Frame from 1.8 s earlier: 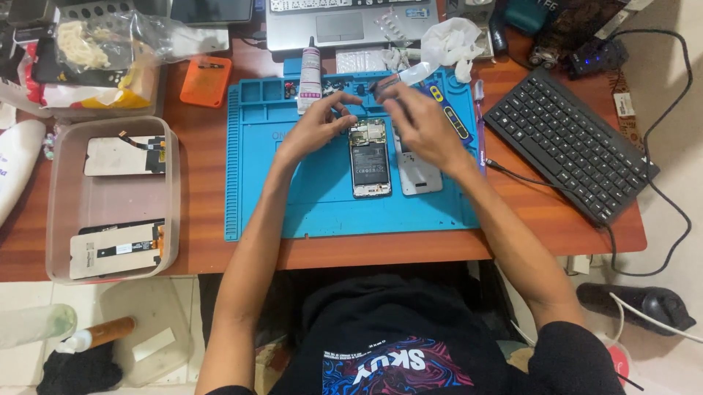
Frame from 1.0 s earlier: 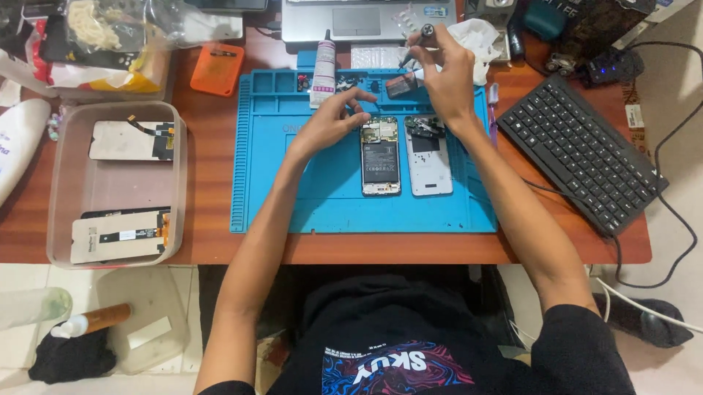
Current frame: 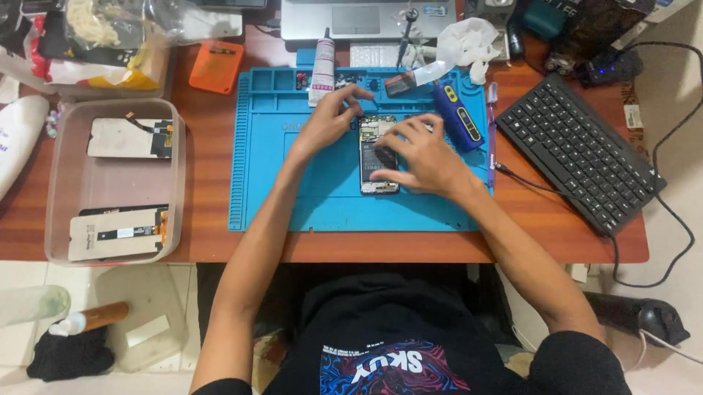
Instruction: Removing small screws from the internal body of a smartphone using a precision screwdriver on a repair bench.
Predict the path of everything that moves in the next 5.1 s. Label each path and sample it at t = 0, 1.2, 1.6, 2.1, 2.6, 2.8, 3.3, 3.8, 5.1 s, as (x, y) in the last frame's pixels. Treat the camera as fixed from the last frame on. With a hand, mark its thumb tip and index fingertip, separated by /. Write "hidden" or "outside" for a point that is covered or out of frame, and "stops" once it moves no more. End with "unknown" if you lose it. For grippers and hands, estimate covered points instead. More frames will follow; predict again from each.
precision screwdriver: (405, 38) (405, 33) (406, 36) (409, 33) (414, 95) (414, 102) (408, 103) (406, 100) (403, 103)
left hand: (357, 108)/(376, 94) (368, 109)/(375, 103) (369, 109)/(375, 103) (370, 110)/(375, 103) (371, 110)/(376, 103) (367, 110)/(378, 96) (369, 108)/(377, 102) (359, 100)/(370, 93) (355, 95)/(363, 89)
right hand: (372, 176)/(379, 144) (400, 34)/(396, 25) (397, 29)/(407, 37) (398, 27)/(404, 31) (415, 91)/(427, 71) (413, 96)/(422, 78) (405, 103)/(416, 86) (403, 108)/(411, 91) (391, 119)/(408, 84)

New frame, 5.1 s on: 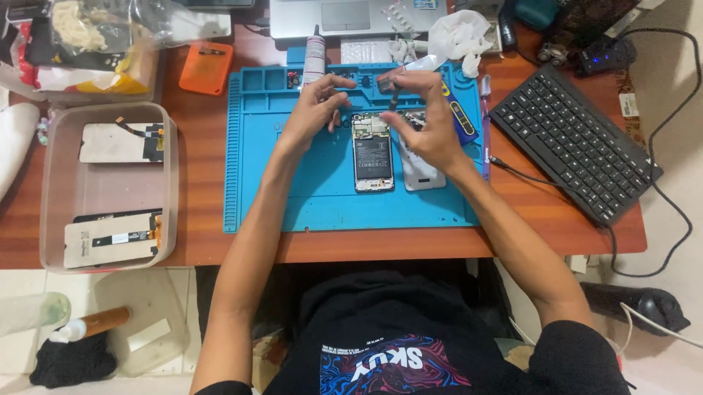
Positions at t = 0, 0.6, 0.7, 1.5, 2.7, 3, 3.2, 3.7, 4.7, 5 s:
precision screwdriver: (393, 99) (411, 78) (407, 84) (411, 78) (367, 89) (367, 87) (364, 83) (364, 88) (365, 88) (359, 96)
right hand: (382, 116)/(398, 79) (402, 101)/(402, 94) (404, 104)/(402, 101) (405, 96)/(401, 85) (362, 103)/(374, 66) (355, 101)/(369, 64) (360, 97)/(363, 55) (360, 100)/(364, 62) (358, 98)/(369, 66) (357, 107)/(359, 77)

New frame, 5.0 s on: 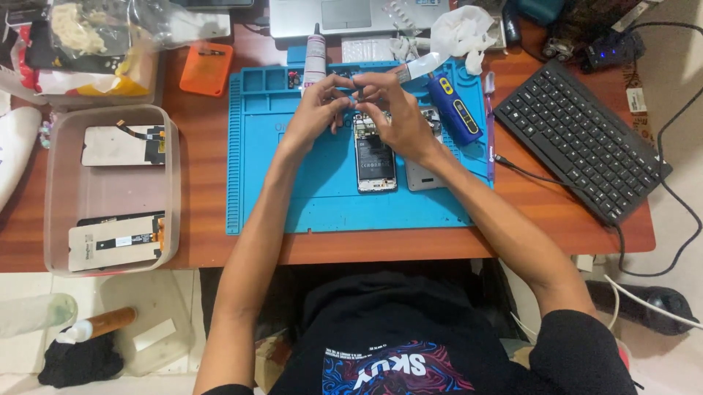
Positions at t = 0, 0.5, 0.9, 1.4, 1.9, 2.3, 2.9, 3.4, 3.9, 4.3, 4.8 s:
precision screwdriver: (360, 97) (365, 92) (366, 90) (366, 95) (364, 93) (360, 91) (369, 87) (365, 96) (363, 100) (368, 91) (380, 76)
right hand: (359, 108)/(359, 77) (364, 100)/(369, 72) (363, 100)/(367, 72) (357, 107)/(367, 78) (358, 106)/(367, 78) (357, 103)/(360, 69) (365, 100)/(373, 63) (362, 104)/(366, 75) (355, 111)/(359, 85) (366, 102)/(367, 68) (374, 92)/(393, 38)

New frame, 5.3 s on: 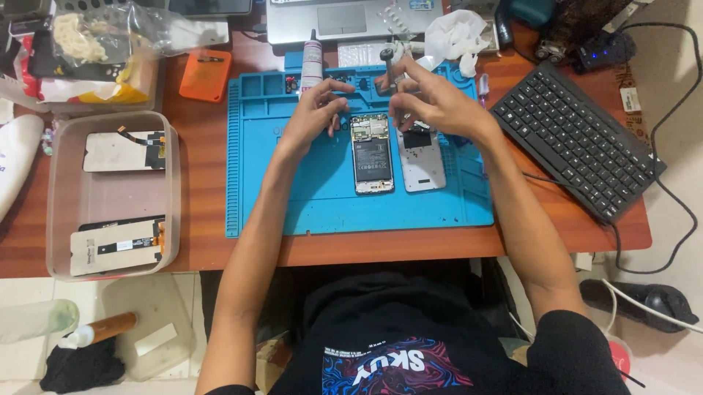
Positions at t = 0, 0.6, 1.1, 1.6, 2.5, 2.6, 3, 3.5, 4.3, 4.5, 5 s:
precision screwdriver: (391, 77) (399, 68) (364, 89) (358, 93) (357, 92) (357, 92) (356, 96) (355, 96) (352, 100) (352, 98) (357, 96)
right hand: (391, 96)/(385, 88) (399, 86)/(396, 74) (358, 102)/(368, 68) (353, 108)/(361, 78) (353, 106)/(360, 78) (353, 108)/(359, 78) (350, 108)/(358, 80) (350, 107)/(356, 80) (343, 111)/(352, 86) (348, 104)/(351, 85) (355, 97)/(360, 86)

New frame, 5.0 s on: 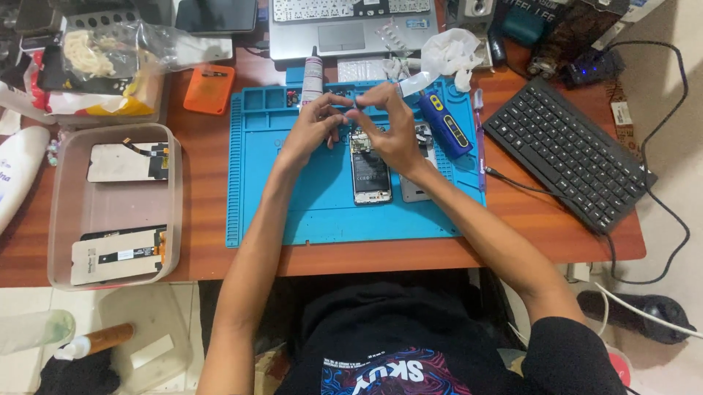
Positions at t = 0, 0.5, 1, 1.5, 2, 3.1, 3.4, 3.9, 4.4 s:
precision screwdriver: (357, 111) (355, 112) (357, 109) (353, 109) (355, 106) (398, 105) (427, 109) stops
right hand: (355, 112)/(360, 101) (349, 119)/(352, 105) (354, 112)/(358, 96) (351, 117)/(352, 101) (353, 121)/(355, 88) (394, 117)/(386, 102) (422, 121)/(419, 105) (426, 110)/(425, 99) (426, 115)/(427, 104)

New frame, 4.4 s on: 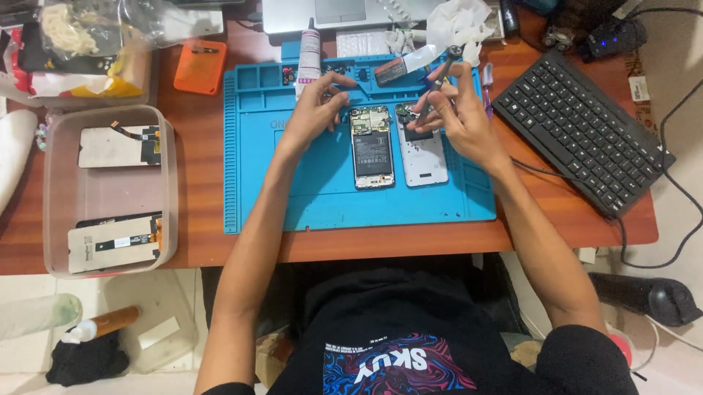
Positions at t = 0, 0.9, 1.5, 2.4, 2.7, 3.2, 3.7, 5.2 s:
precision screwdriver: (438, 82) (391, 109) (442, 95) (427, 115) (433, 118) (422, 121) (423, 126) (407, 119)
right hand: (431, 93)/(433, 80) (388, 122)/(391, 115) (433, 114)/(438, 110) (431, 127)/(436, 129) (431, 126)/(433, 126) (429, 129)/(430, 129) (429, 137)/(424, 128) (406, 129)/(403, 125)

